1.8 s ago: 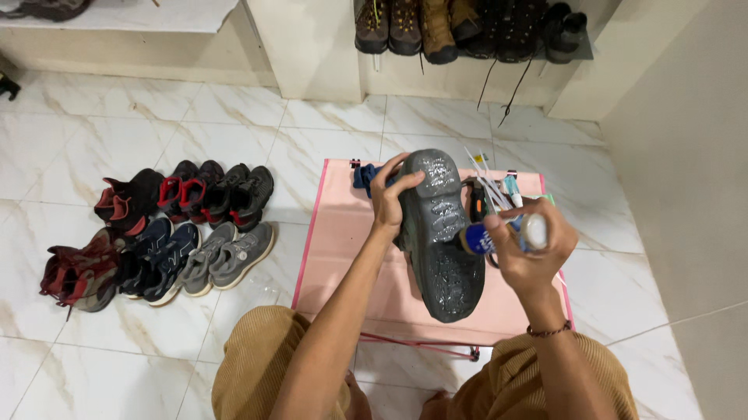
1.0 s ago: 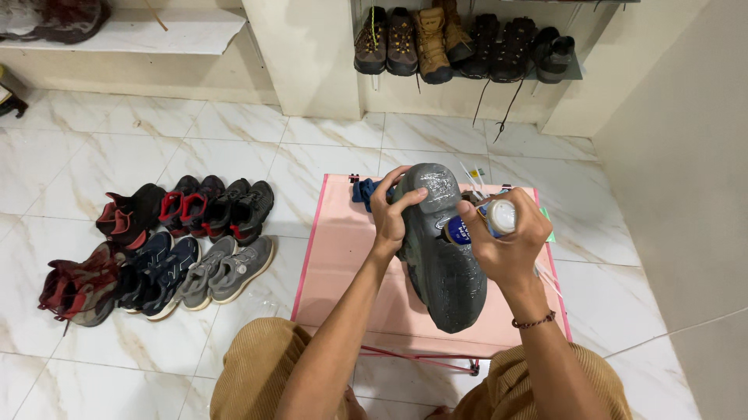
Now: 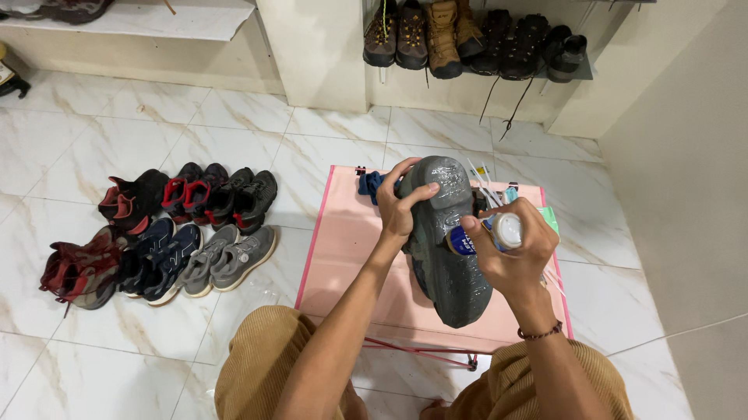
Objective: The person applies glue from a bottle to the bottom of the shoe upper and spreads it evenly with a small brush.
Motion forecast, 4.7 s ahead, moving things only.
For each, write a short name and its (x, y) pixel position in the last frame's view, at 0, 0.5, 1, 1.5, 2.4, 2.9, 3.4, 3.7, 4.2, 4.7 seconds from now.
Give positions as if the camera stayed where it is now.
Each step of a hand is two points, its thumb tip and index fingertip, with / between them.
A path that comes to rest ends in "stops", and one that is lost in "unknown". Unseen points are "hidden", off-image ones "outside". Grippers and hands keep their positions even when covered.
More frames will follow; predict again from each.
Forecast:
dark gray-green shoe: (446, 239) (444, 240) (443, 236) (442, 234) (445, 236) (445, 235) (449, 225) (446, 220) (443, 222) (452, 234)
glue bottle with blue label: (479, 236) (483, 235) (504, 224) (518, 236) (514, 238) (516, 227) (513, 217) (518, 234) (517, 232) (519, 205)
left hand: (440, 193)/(422, 164) (438, 193)/(421, 165) (446, 190)/(420, 162) (460, 197)/(430, 165) (465, 199)/(434, 165) (464, 198)/(434, 164) (459, 183)/(429, 151) (454, 175)/(423, 146) (444, 172)/(415, 148) (447, 181)/(429, 152)
right hand: (466, 220)/(486, 227) (469, 220)/(489, 226) (510, 203)/(515, 216) (538, 209)/(531, 228) (533, 209)/(526, 229) (537, 201)/(529, 224) (536, 190)/(522, 213) (539, 208)/(525, 225) (542, 208)/(521, 225) (544, 175)/(527, 197)

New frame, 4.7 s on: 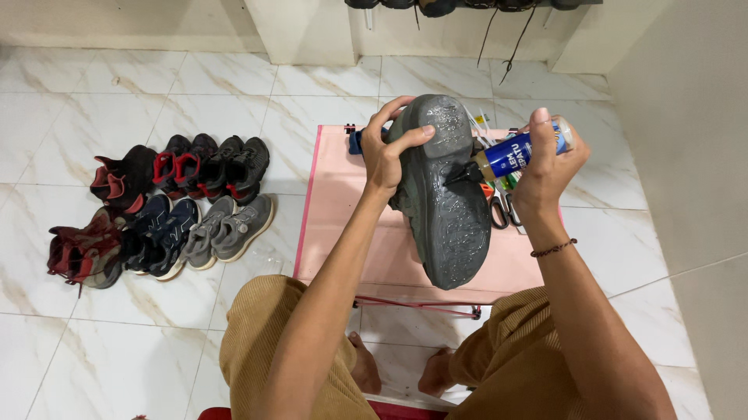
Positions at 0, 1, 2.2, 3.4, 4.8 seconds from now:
dark gray-green shoe: (444, 190) (442, 208) (420, 210) (431, 192) (428, 183)
glue bottle with blue label: (515, 153) (544, 160) (537, 175) (537, 211) (539, 230)
left hand: (436, 132)/(415, 101) (414, 151)/(426, 116) (375, 131)/(388, 123) (406, 124)/(426, 99) (388, 123)/(398, 117)
right hand: (542, 116)/(524, 143) (576, 130)/(556, 151) (578, 152)/(551, 159) (563, 186)/(549, 199) (552, 213)/(549, 212)

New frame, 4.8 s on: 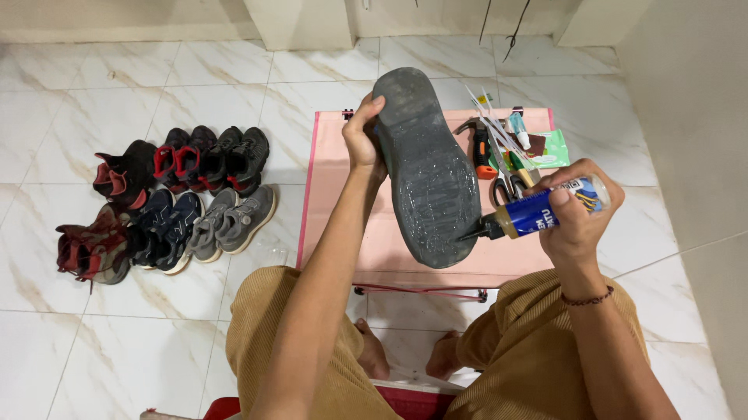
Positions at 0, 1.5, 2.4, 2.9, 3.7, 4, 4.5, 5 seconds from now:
dark gray-green shoe: (425, 167) (426, 159) (431, 154) (422, 149) (425, 143) (425, 140) (417, 147) (414, 171)
glue bottle with blue label: (541, 211) (556, 198) (544, 170) (532, 164) (524, 143) (530, 145) (521, 176) (504, 188)
left hand: (382, 105)/(392, 99) (372, 106)/(381, 111) (378, 101)/(387, 95) (368, 106)/(366, 94) (397, 106)/(358, 79) (395, 102)/(353, 77) (400, 113)/(356, 84) (400, 128)/(379, 91)
right hand: (554, 193)/(552, 192) (576, 176)/(574, 185) (559, 151)/(565, 157) (538, 143)/(541, 147) (553, 125)/(538, 138) (560, 126)/(547, 137) (549, 158)/(542, 170) (515, 174)/(521, 182)

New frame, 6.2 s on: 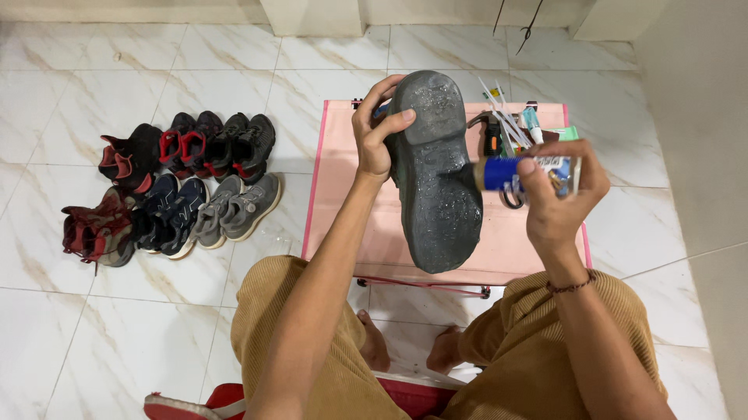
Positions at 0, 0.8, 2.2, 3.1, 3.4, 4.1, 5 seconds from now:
dark gray-green shoe: (435, 170) (442, 178) (410, 177) (345, 160) (356, 159) (372, 161) (453, 173)
glue bottle with blue label: (520, 175) (516, 154) (516, 100) (396, 148) hidden hidden (399, 223)
wooden brush with green tip: (541, 188) (541, 188) (541, 188) (541, 188) (541, 188) (541, 188) (578, 119)
left hand: (415, 120)/(409, 83) (427, 124)/(421, 82) (381, 119)/(375, 86) (296, 101)/(302, 70) (310, 100)/(311, 70) (334, 101)/(336, 71) (440, 119)/(438, 84)
right hand: (528, 163)/(541, 161) (528, 140)/(544, 123) (570, 124)/(503, 119) (390, 168)/(399, 161) (391, 172)/(402, 137) (443, 182)/(464, 130) (556, 128)/(565, 133)

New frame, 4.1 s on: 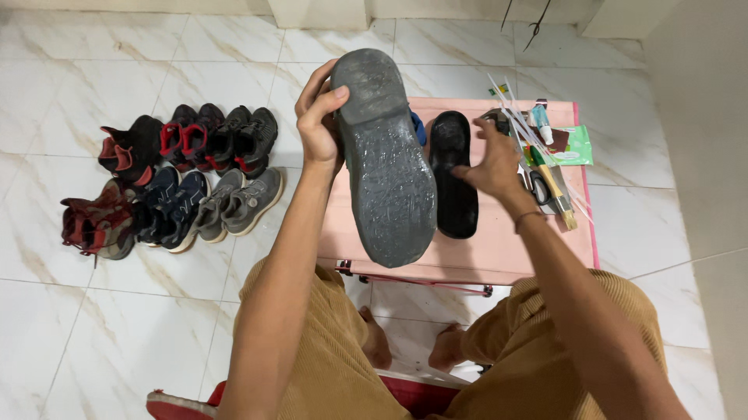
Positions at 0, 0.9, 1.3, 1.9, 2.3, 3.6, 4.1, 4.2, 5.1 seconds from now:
dark gray-green shoe: (383, 156) (467, 169) (463, 168) (461, 172) stops
wooden brush with green tip: (552, 186) (598, 115) (561, 129) (557, 137) (557, 138) (618, 171) (617, 184) (571, 197) (576, 223)
left hand: (345, 94)/(347, 63) (455, 114)/(452, 77) (456, 106)/(445, 70) (442, 119)/(435, 86) (445, 119)/(440, 83) (445, 124)/(438, 88) (448, 122)/(443, 86) (450, 121)/(445, 84) (444, 115)/(439, 78)
right hand: (452, 178)/(475, 125) (573, 124)/(582, 129) (537, 133)/(552, 126) (533, 138)/(556, 136) (523, 139)/(546, 138) (583, 166)/(607, 170) (580, 177)/(605, 183) (530, 194)/(553, 194) (536, 220)/(565, 221)

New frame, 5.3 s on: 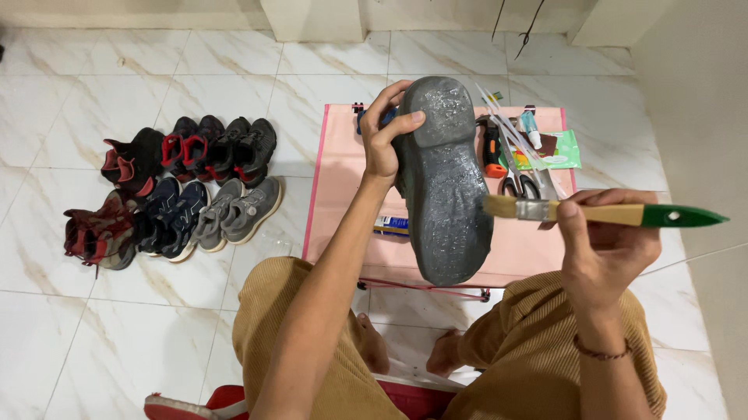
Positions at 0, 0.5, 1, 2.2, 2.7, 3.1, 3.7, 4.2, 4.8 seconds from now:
dark gray-green shoe: (444, 180) (442, 177) (439, 167) (429, 154) (428, 156) (427, 156) (430, 159) (445, 158) (454, 175)
wooden brush with green tip: (602, 213) (561, 239) (538, 232) (545, 228) (558, 236) (547, 245) (612, 238) (585, 220) (556, 145)
left hand: (422, 122)/(419, 92) (417, 118)/(410, 87) (409, 108)/(400, 78) (391, 98)/(380, 78) (385, 99)/(376, 79) (382, 100)/(375, 78) (381, 105)/(377, 89) (399, 101)/(394, 80) (431, 126)/(426, 89)
right hand: (568, 205)/(597, 211) (527, 236)/(555, 237) (505, 232)/(530, 232) (514, 229)/(539, 228) (528, 234)/(551, 234) (518, 246)/(541, 244) (587, 234)/(610, 240) (553, 228)/(577, 223) (527, 159)/(550, 150)

